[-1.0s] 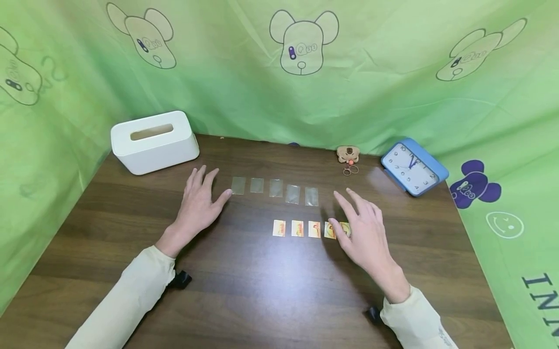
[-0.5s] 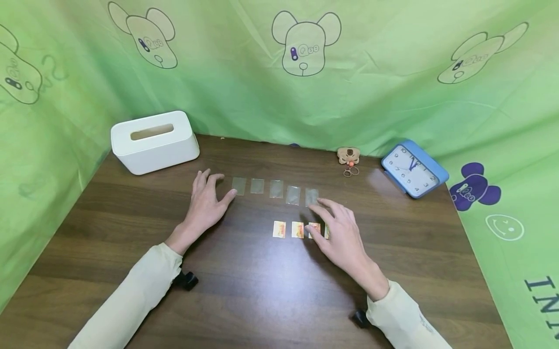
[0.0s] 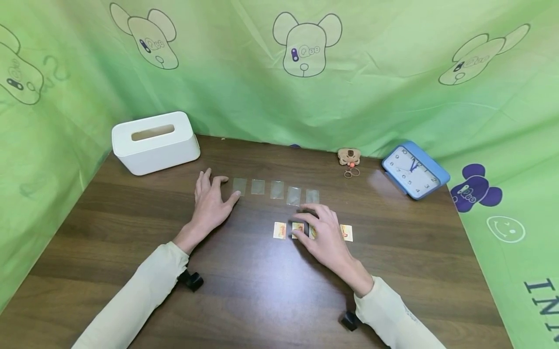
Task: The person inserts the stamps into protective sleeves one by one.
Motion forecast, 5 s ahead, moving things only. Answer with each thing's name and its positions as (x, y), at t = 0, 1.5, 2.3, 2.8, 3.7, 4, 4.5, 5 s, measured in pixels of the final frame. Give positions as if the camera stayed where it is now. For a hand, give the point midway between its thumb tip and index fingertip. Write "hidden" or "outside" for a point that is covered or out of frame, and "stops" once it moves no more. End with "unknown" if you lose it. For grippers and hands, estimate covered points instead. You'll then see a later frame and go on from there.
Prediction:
clear plastic sleeve: (239, 186) (240, 186) (244, 185) (256, 196) (273, 213) stops
orange and cream stamp: (279, 231) (279, 231) (278, 232) (280, 224) (289, 212) stops
left hand: (234, 187) (240, 190) (243, 187) (255, 196) (271, 217) stops
right hand: (296, 226) (283, 231) (283, 229) (287, 224) (299, 214) stops

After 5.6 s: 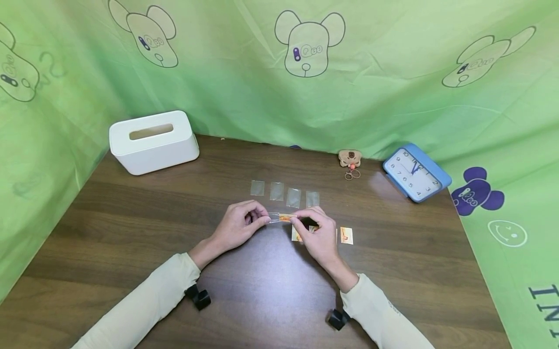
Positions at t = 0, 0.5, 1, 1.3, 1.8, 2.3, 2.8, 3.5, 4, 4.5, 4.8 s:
orange and cream stamp: (286, 218) (286, 218) (286, 218) (283, 220) (285, 219) (284, 220) (281, 218) (280, 214) (277, 216) stops

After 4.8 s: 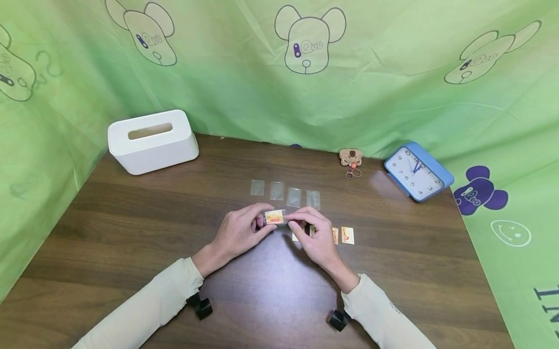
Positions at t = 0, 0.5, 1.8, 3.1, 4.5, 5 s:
clear plastic sleeve: (273, 217) (273, 216) (279, 227) (269, 213) (241, 188) (240, 188)
orange and cream stamp: (274, 217) (273, 216) (279, 227) (268, 214) (240, 189) (240, 189)
left hand: (277, 220) (276, 219) (280, 226) (267, 214) (238, 188) (237, 187)
right hand: (291, 221) (294, 219) (293, 218) (304, 212) (303, 226) (303, 233)

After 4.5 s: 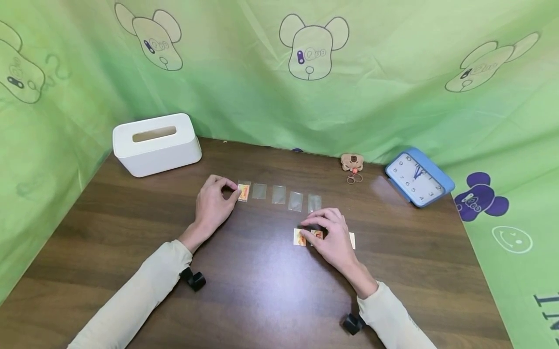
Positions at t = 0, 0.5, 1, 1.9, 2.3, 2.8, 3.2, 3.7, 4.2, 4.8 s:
left hand: (240, 191) (239, 190) (239, 190) (239, 190) (241, 188) (248, 189) (254, 189) (263, 187) stops

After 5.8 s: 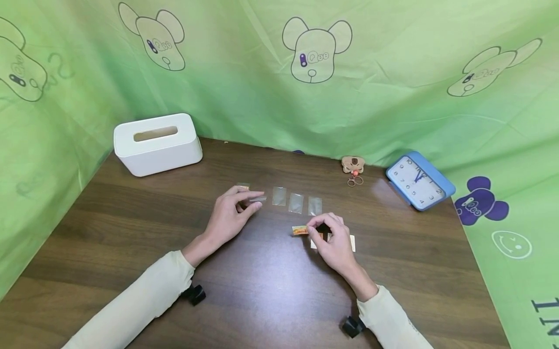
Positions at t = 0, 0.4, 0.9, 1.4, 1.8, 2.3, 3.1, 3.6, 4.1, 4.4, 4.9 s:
clear plastic sleeve: (258, 199) (261, 204) (264, 209) (271, 221) (275, 226) (279, 231) stops
left hand: (265, 200) (268, 206) (268, 206) (272, 222) (274, 227) (278, 232) unknown

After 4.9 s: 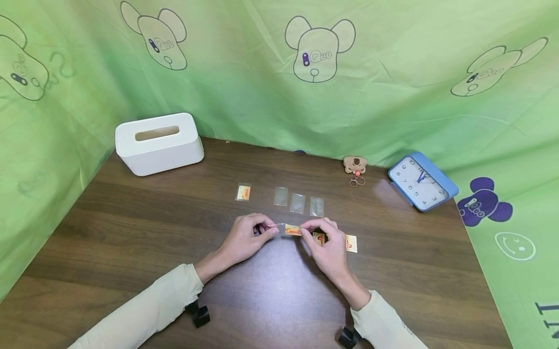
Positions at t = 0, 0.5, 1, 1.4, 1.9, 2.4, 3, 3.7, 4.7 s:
orange and cream stamp: (293, 230) (291, 229) (290, 230) (292, 230) (291, 230) (285, 224) stops

